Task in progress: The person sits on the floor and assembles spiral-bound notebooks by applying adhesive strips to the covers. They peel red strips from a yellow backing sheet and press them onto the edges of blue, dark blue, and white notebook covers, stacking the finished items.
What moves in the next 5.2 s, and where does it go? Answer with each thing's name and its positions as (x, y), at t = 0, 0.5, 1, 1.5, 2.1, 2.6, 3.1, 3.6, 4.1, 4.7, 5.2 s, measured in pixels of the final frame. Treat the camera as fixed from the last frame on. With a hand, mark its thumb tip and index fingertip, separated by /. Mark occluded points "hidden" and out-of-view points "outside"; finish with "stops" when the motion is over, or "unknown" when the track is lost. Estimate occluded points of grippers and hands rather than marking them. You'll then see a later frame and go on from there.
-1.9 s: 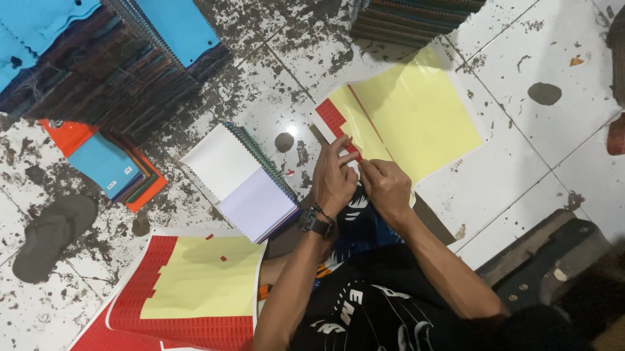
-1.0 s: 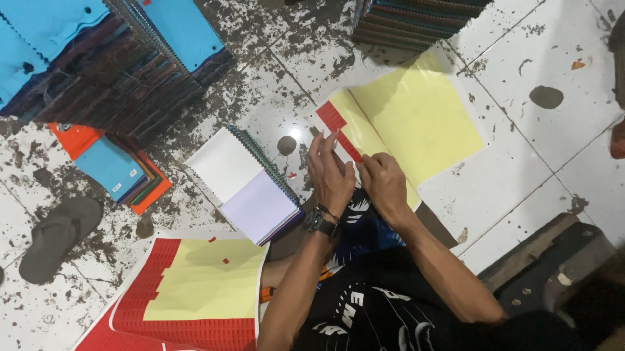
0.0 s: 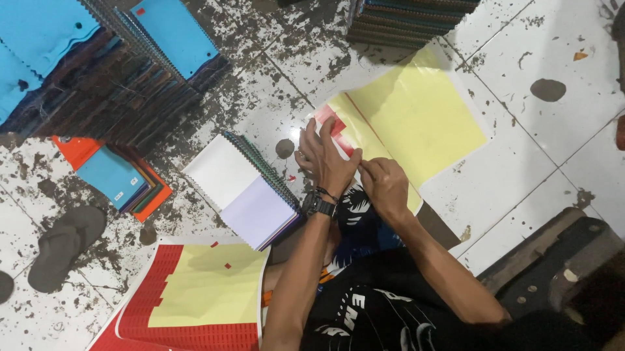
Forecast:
small red sticker: hidden hidden hidden hidden hidden hidden hidden hidden hidden (214, 178) (199, 201)
left hand: (359, 152)/(332, 121) (346, 149)/(323, 127) (348, 158)/(324, 138) (354, 161)/(328, 132) (356, 161)/(326, 133) (342, 151)/(316, 133) (332, 145)/(310, 131) (349, 152)/(318, 127) (336, 156)/(306, 123) (186, 179)/(218, 175) (167, 209)/(200, 204)
right hand: (361, 166)/(361, 164) (362, 164)/(366, 161) (355, 169)/(366, 159) (359, 167)/(365, 159) (358, 167)/(364, 162) (359, 168)/(365, 165) (355, 158)/(364, 151) (357, 164)/(357, 160) (342, 178)/(344, 178) (239, 170)/(232, 163) (212, 197)/(209, 194)

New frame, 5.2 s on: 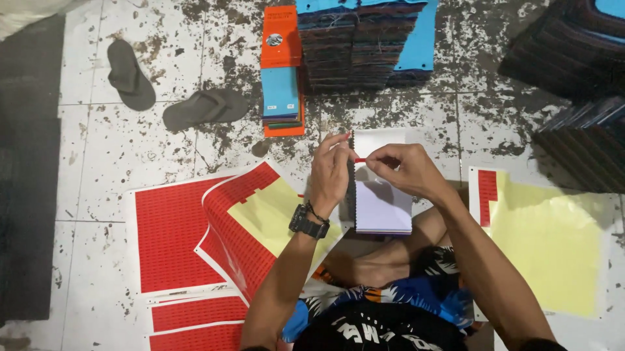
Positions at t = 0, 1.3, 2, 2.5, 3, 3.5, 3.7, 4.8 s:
small red sticker: (360, 160) (359, 136) hidden hidden hidden hidden hidden hidden
left hand: (343, 147)/(358, 162) (342, 153)/(355, 141) (340, 148)/(348, 120) (334, 147)/(347, 128) (341, 146)/(356, 140) (328, 147)/(343, 122) (329, 149)/(339, 119) (342, 153)/(350, 112)
right hand: (370, 165)/(367, 161) (370, 139)/(370, 136) (361, 149)/(361, 141) (367, 144)/(366, 146) (365, 145)/(367, 144) (368, 137)/(369, 138) (366, 150)/(368, 150) (363, 145)/(360, 143)

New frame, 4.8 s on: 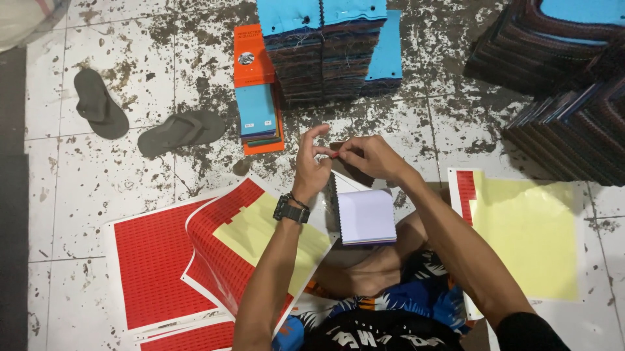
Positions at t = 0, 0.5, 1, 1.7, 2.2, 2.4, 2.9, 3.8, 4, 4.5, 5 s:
small red sticker: hidden hidden hidden hidden hidden hidden hidden (332, 165) (337, 157) (338, 150) hidden
left hand: (322, 164)/(326, 124) (315, 160)/(329, 148) (320, 159)/(333, 150) (313, 157)/(312, 128) (312, 158)/(326, 145) (317, 159)/(331, 150) (326, 160)/(336, 152) (334, 132)/(341, 123) (313, 135)/(312, 127) (318, 158)/(329, 151) (318, 161)/(334, 153)
right hand: (342, 154)/(339, 153) (346, 152)/(345, 153) (348, 152)/(351, 148) (345, 163)/(344, 156) (346, 152)/(344, 152) (345, 152)/(344, 151) (348, 148)/(345, 142) (336, 165)/(334, 163) (345, 159)/(343, 160) (346, 152)/(345, 154) (345, 150)/(346, 141)

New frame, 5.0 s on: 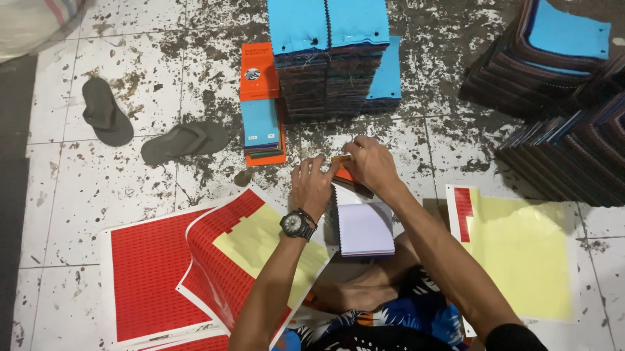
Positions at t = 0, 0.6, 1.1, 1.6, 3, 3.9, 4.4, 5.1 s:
small red sticker: hidden hidden (334, 182) (338, 162) hidden hidden hidden hidden
left hand: (320, 173)/(335, 165) (318, 149)/(327, 135) (330, 136)/(347, 129) (319, 164)/(327, 159) (325, 174)/(334, 159) (320, 176)/(333, 169) (326, 177)/(338, 171) (344, 178)/(352, 172)
right hand: (346, 163)/(347, 154) (348, 181)/(349, 177) (339, 183)/(337, 182) (347, 168)/(346, 172) (354, 178)/(357, 177) (363, 174)/(357, 164) (374, 238)/(371, 236) (366, 245)/(364, 235)

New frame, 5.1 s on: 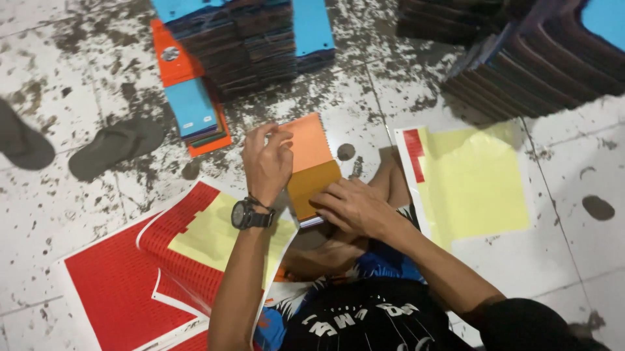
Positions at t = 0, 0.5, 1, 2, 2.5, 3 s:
yellow backing sheet with a few red stickers: (467, 183) (467, 183) (474, 171) stops
left hand: (283, 146)/(291, 138) (404, 185)/(409, 180) (422, 189)/(428, 174) (419, 183)/(416, 180) (418, 190)/(418, 178) (423, 192)/(425, 182)
right hand: (318, 210)/(315, 200) (420, 178)/(429, 170) (421, 193)/(429, 187) (415, 192)/(424, 185) (422, 187)/(420, 186) (429, 190)/(428, 183)

